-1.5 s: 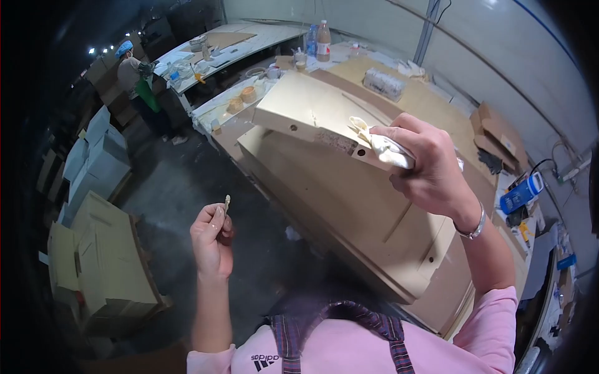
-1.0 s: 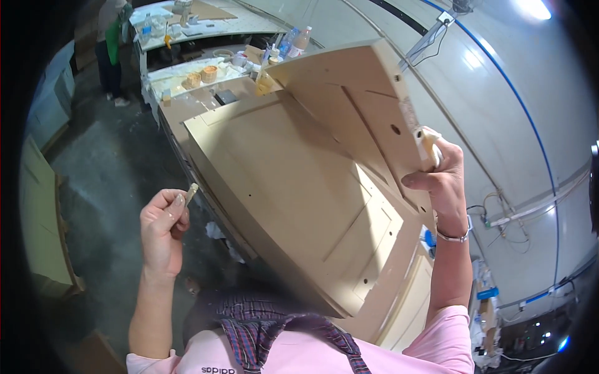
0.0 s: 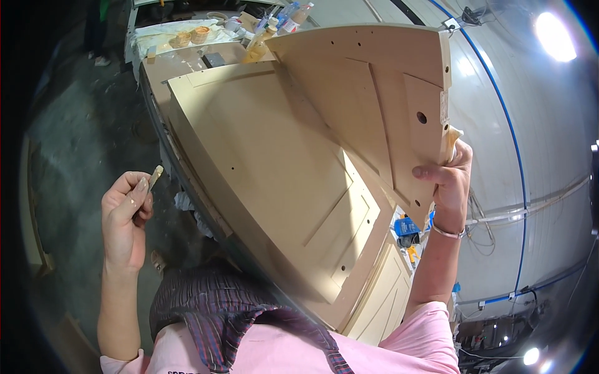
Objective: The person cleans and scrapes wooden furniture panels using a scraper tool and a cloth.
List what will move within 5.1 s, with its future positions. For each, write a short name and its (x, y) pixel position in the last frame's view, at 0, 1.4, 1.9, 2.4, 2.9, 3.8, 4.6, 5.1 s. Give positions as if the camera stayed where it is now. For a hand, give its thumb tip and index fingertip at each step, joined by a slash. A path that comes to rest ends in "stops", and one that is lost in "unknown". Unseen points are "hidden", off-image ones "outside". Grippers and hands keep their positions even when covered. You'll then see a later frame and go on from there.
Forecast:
light wooden door panel: (370, 108) (263, 158) (267, 169) stops
small metal scraper: (154, 178) (177, 224) (187, 218) (175, 216) (164, 212) (181, 226) (183, 231) (180, 237)
white cloth: (453, 141) (245, 246) stops
left hand: (144, 180)/(147, 182) (166, 218)/(170, 214) (181, 213)/(183, 206) (162, 202)/(165, 203) (160, 220)/(166, 218) (171, 231)/(182, 220) (171, 238)/(180, 227) (165, 245)/(173, 232)
right hand: (417, 173)/(420, 134) (253, 259)/(241, 231) stops

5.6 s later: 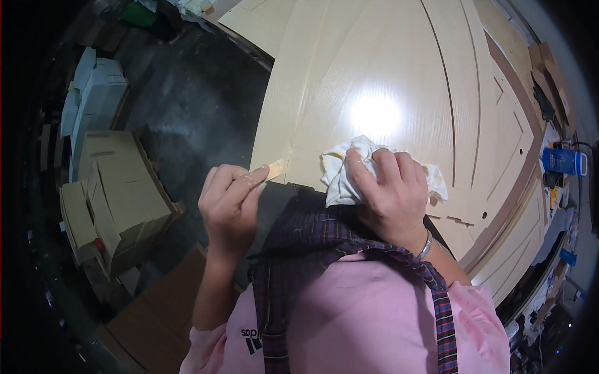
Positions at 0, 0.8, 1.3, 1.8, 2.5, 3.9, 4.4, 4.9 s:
small metal scraper: (272, 171) (277, 158) (274, 150) (274, 173) (272, 179) (268, 179) (270, 174) (269, 171)
left hand: (256, 182)/(264, 169) (259, 167)/(267, 154) (258, 165)/(266, 150) (258, 183)/(267, 170) (257, 192)/(264, 177) (253, 188)/(253, 191) (256, 179)/(255, 183) (259, 175)/(259, 180)

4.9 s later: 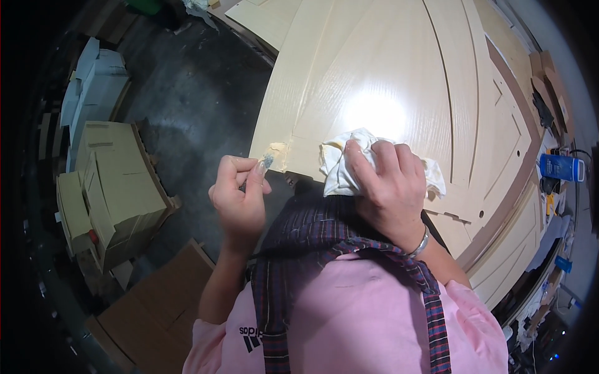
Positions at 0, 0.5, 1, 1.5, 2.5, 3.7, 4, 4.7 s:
light wooden door panel: (379, 67) (379, 69) (376, 64) (377, 67) (371, 82) (376, 79) (376, 77) (389, 68)
small metal scraper: (268, 161) (266, 163) (269, 177) (272, 174) (282, 149) (286, 127) (286, 130) (258, 79)
white cloth: (354, 163) (353, 162) (354, 162) (353, 162) (380, 129) (379, 130) (380, 131) (374, 130)
left hand: (257, 165)/(258, 170) (254, 170)/(254, 174) (255, 183)/(255, 187) (257, 180)/(256, 185) (273, 132)/(280, 132) (272, 111)/(278, 110) (267, 116)/(278, 112) (249, 84)/(261, 88)
right hand: (367, 171)/(357, 146) (370, 174)/(354, 144) (367, 172)/(356, 145) (367, 172)/(357, 146) (374, 134)/(389, 124) (373, 137)/(391, 128) (376, 139)/(391, 126) (366, 134)/(386, 128)

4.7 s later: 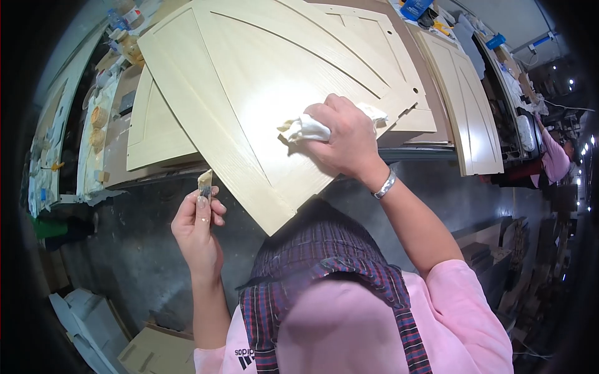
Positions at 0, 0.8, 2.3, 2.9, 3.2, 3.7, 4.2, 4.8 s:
light wooden door panel: (271, 84) (277, 83) (301, 64) (319, 68) stops
small metal scraper: (205, 185) (171, 185) (88, 139) (106, 141) (105, 143) stops
white cloth: (307, 129) (400, 77) (416, 112) (426, 118) stops
left hand: (205, 195)/(214, 189) (178, 196)/(183, 188) (86, 139)/(85, 139) (103, 141)/(103, 142) (102, 144)/(103, 143) (102, 147)/(102, 148) stops
right hand: (305, 136)/(312, 118) (400, 86)/(401, 79) (419, 116)/(426, 105) (428, 122)/(437, 112) (429, 124)/(439, 113) (425, 118)/(433, 111) (425, 119)/(434, 113) (429, 123)/(436, 112)

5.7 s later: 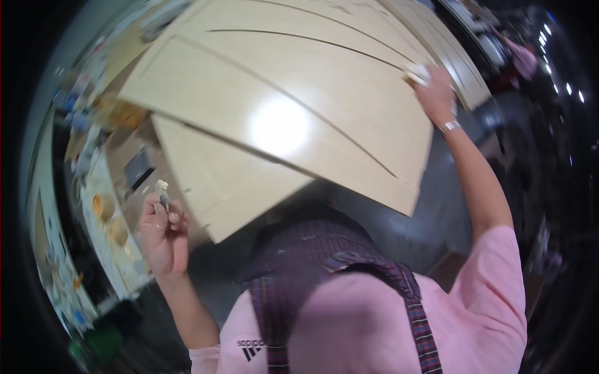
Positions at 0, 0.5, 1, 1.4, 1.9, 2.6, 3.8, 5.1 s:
light wooden door panel: (281, 84) (369, 102) (376, 100) (376, 100) (374, 100) (373, 101) (376, 101) (380, 95)
small metal scraper: (164, 194) (396, 175) (408, 186) (410, 186) (411, 185) (411, 183) (409, 179) (403, 179)
white cloth: (417, 74) (416, 75) (415, 74) (415, 73) (413, 72) (413, 72) (415, 73) (403, 245)
left hand: (159, 206)/(163, 205) (380, 170)/(386, 170) (395, 180)/(411, 176) (398, 181)/(415, 180) (398, 181)/(415, 180) (400, 181)/(414, 179) (399, 170)/(417, 176) (392, 163)/(412, 174)
right hand: (412, 78)/(422, 69) (410, 75)/(425, 65) (410, 76)/(425, 65) (407, 75)/(424, 65) (409, 76)/(424, 66) (411, 76)/(424, 66) (411, 77)/(425, 66) (409, 235)/(415, 236)

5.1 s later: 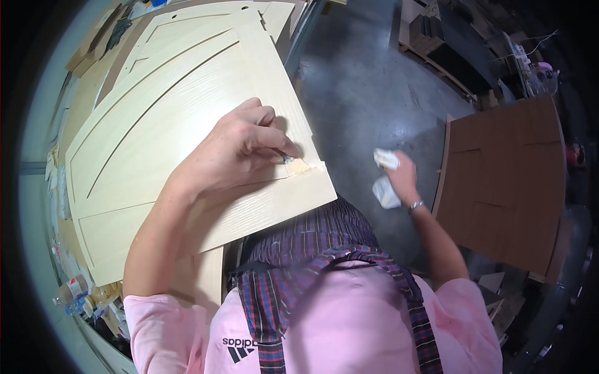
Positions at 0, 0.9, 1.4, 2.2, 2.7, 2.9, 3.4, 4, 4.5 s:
small metal scraper: (293, 164) (296, 166) (283, 167) (295, 162) (283, 164) (254, 135) (230, 113) (234, 113) (235, 116)
white cloth: (386, 176) (384, 204) (387, 205) (384, 208) (383, 206) (388, 191) (325, 118) (309, 162) (338, 137)
left hand: (271, 159)/(296, 150) (284, 170)/(302, 153) (267, 171)/(285, 157) (290, 167)/(295, 153) (266, 168)/(280, 152) (238, 142)/(246, 124) (218, 127)/(221, 110) stops
right hand: (384, 163)/(390, 158) (380, 195)/(384, 191) (384, 200)/(387, 195) (380, 203)/(384, 198) (378, 202)/(382, 197) (386, 178)/(388, 172) (348, 159)/(332, 144) (310, 175)/(309, 164) (332, 144)/(336, 131)

